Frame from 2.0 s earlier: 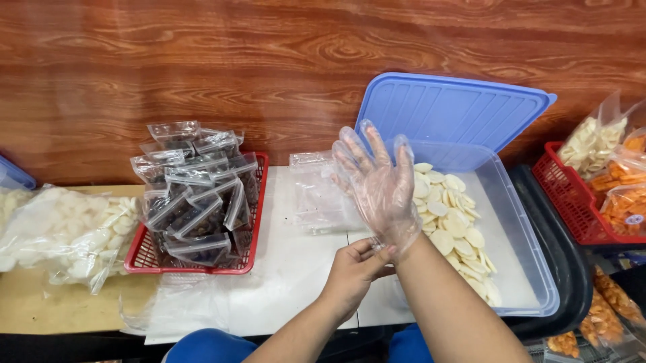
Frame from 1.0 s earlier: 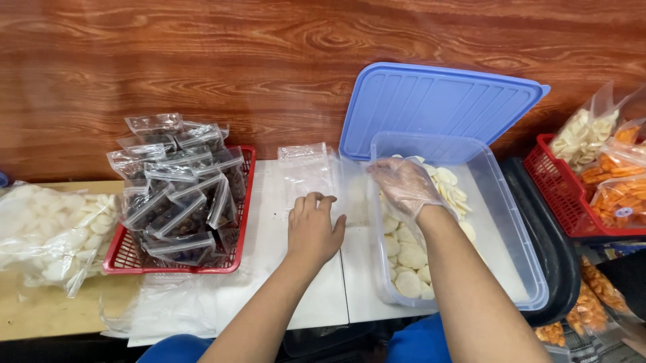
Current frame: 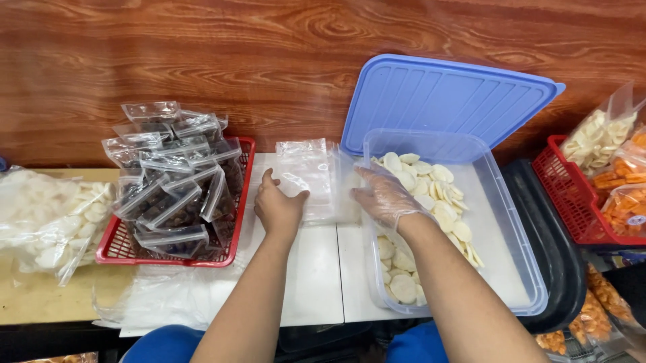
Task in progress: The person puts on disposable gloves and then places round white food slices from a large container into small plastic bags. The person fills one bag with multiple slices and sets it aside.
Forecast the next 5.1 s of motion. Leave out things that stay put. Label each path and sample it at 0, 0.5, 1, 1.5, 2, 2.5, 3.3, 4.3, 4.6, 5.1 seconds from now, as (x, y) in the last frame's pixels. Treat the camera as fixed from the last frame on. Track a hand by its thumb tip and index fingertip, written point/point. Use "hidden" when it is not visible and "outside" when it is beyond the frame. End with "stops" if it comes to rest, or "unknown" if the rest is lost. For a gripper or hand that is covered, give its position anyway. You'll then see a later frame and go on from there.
clear plastic zip bag: (304, 178) (308, 173) (302, 148) (293, 176) (289, 169) (266, 177) (259, 195) (315, 148) (315, 154) (301, 155)
left hand: (305, 196)/(271, 172) (291, 183)/(280, 173) (288, 165)/(283, 161) (340, 208)/(278, 151) (338, 218)/(269, 155) (340, 228)/(276, 163) (334, 223)/(256, 166) (300, 196)/(288, 172) (299, 193)/(285, 167) (304, 197)/(279, 162)
right hand: (354, 191)/(355, 169) (348, 188)/(357, 168) (334, 175)/(343, 157) (321, 193)/(314, 190) (324, 196)/(327, 201) (313, 207)/(319, 157) (315, 209)/(304, 194) (355, 170)/(349, 168) (358, 173)/(353, 173) (350, 176)/(344, 174)

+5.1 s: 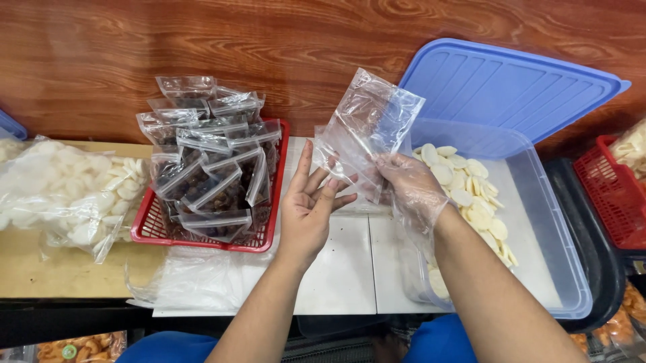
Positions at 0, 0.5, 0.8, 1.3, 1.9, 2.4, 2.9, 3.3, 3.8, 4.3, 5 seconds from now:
clear plastic zip bag: (369, 133) (368, 135) (365, 136) (359, 136) (360, 137) (351, 144) (344, 199) (359, 194) (352, 199) (360, 194) (361, 209)
left hand: (333, 181)/(307, 142) (343, 185)/(304, 146) (355, 194)/(302, 146) (355, 189)/(298, 141) (357, 191)/(305, 142) (318, 176)/(299, 145) (331, 186)/(330, 149) (364, 205)/(373, 165) (379, 257)/(372, 162) (379, 230)/(370, 167) (356, 235)/(385, 163)
right hand: (377, 162)/(369, 160) (373, 162)/(364, 159) (375, 164)/(365, 161) (370, 172)/(361, 167) (369, 170)/(360, 167) (357, 172)/(361, 172) (336, 226)/(329, 173) (356, 207)/(347, 184) (363, 196)/(353, 175) (399, 184)/(392, 192) (377, 214)/(357, 201)

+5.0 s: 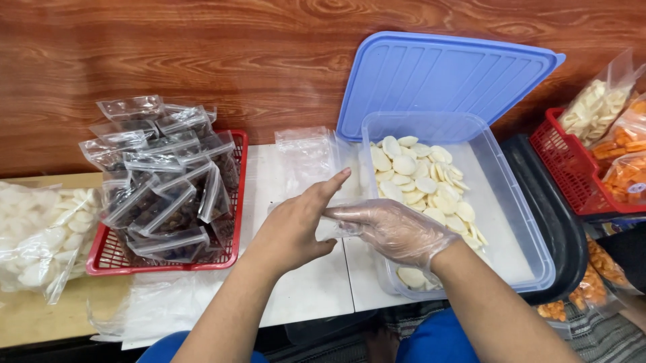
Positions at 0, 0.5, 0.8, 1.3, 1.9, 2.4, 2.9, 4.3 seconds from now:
clear plastic zip bag: (325, 219) (332, 215) (343, 203) (347, 197) (346, 202) (348, 199) (343, 196) (339, 170)
round white food slice: hidden hidden hidden hidden (392, 184) (380, 188) (350, 199) (302, 189)
left hand: (326, 245)/(344, 170) (346, 255)/(350, 177) (351, 233)/(344, 175) (353, 232)/(348, 170) (353, 235)/(350, 171) (357, 229)/(349, 165) (355, 217)/(349, 158) (284, 166)/(292, 171)
right hand: (340, 223)/(320, 211) (344, 224)/(324, 214) (390, 183)/(378, 175) (390, 196)/(376, 176) (390, 192)/(392, 179) (384, 187)/(385, 167) (371, 191)/(367, 184) (406, 202)/(390, 176)

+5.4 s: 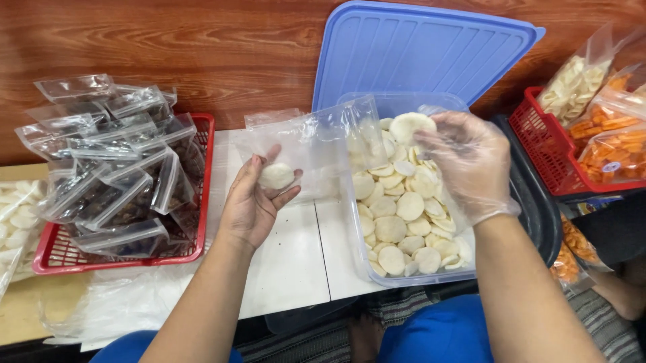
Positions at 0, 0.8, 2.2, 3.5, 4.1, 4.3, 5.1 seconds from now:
clear plastic zip bag: (311, 149) (321, 158) (333, 167) (325, 176) (326, 169) (328, 172) (331, 178)
round white food slice: (277, 176) (283, 180) (287, 188) (282, 193) (288, 188) (280, 188) (281, 182)
round white food slice: (412, 128) (314, 167) (329, 177) (324, 189) stops
left hand: (255, 156)/(265, 159) (262, 161)/(273, 164) (311, 174)/(307, 166) (315, 203)/(301, 166) (325, 207)/(230, 127) (315, 200)/(242, 128) (308, 189)/(258, 138)
right hand: (408, 135)/(423, 118) (384, 183)/(384, 154) (358, 179)/(354, 169) (338, 204)/(336, 178) (363, 184)/(348, 168) (364, 189)/(345, 175) (362, 198)/(346, 185)

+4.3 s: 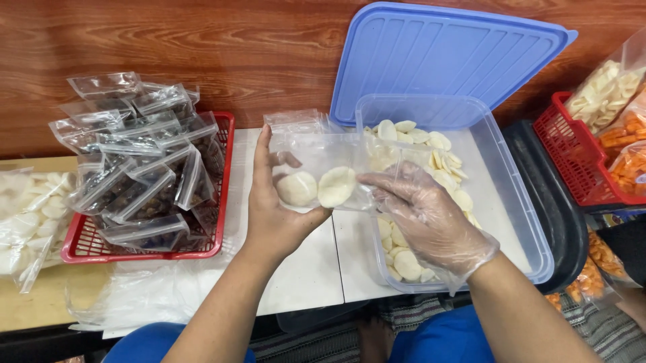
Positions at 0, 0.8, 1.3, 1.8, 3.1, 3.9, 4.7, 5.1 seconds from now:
clear plastic zip bag: (345, 173) (348, 180) (352, 179) (339, 166) (347, 169) (361, 177) (341, 191) (335, 191)
round white food slice: (297, 188) (297, 182) (309, 172) (302, 156) (314, 175) (336, 197) (307, 208) (300, 209)
round white food slice: (336, 187) (339, 187) (345, 178) (332, 173) (347, 185) (366, 191) (343, 208) (336, 207)
left hand: (331, 201)/(262, 126) (324, 189)/(277, 137) (347, 207)/(273, 131) (320, 184)/(272, 154) (299, 170)/(297, 166) (335, 189)/(331, 183) (316, 172)/(331, 169) (312, 170)/(329, 168)
right hand: (381, 192)/(362, 176) (380, 201)/(363, 187) (382, 204)/(364, 183) (367, 202)/(341, 185) (364, 200)/(373, 181) (383, 188)/(381, 173) (367, 225)/(357, 193) (364, 210)/(357, 194)

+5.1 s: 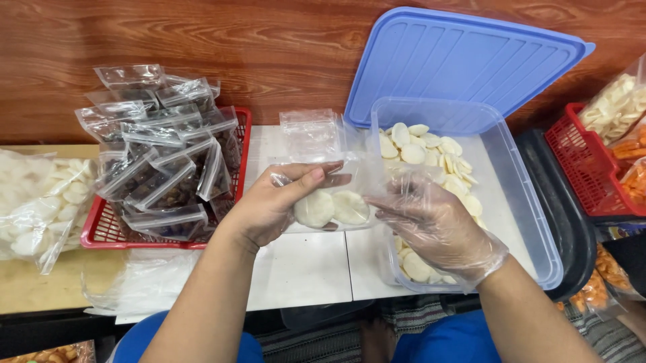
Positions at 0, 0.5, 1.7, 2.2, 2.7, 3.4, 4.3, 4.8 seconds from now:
clear plastic zip bag: (348, 192) (354, 196) (352, 196) (364, 183) (363, 182) (347, 165) (357, 182) (363, 191)
round white food slice: (314, 208) (319, 212) (323, 218) (335, 204) (327, 212) (315, 200) (320, 210) (322, 216)
round white food slice: (349, 208) (350, 208) (348, 211) (359, 191) (353, 204) (338, 191) (345, 203) (348, 212)
round white food slice: hidden hidden hidden hidden hidden hidden (449, 171) (402, 201)
left hand: (329, 170)/(343, 169) (333, 177)/(343, 170) (349, 196)/(348, 172) (357, 187)/(348, 180) (355, 191)/(348, 185) (337, 181)/(332, 175) (339, 191)/(339, 185) (344, 198)/(339, 192)
right hand: (376, 212)/(369, 195) (368, 218)/(368, 196) (365, 208)/(363, 200) (380, 193)/(388, 179) (383, 209)/(382, 199) (400, 219)/(407, 201) (460, 174)/(464, 159) (412, 197)/(422, 185)

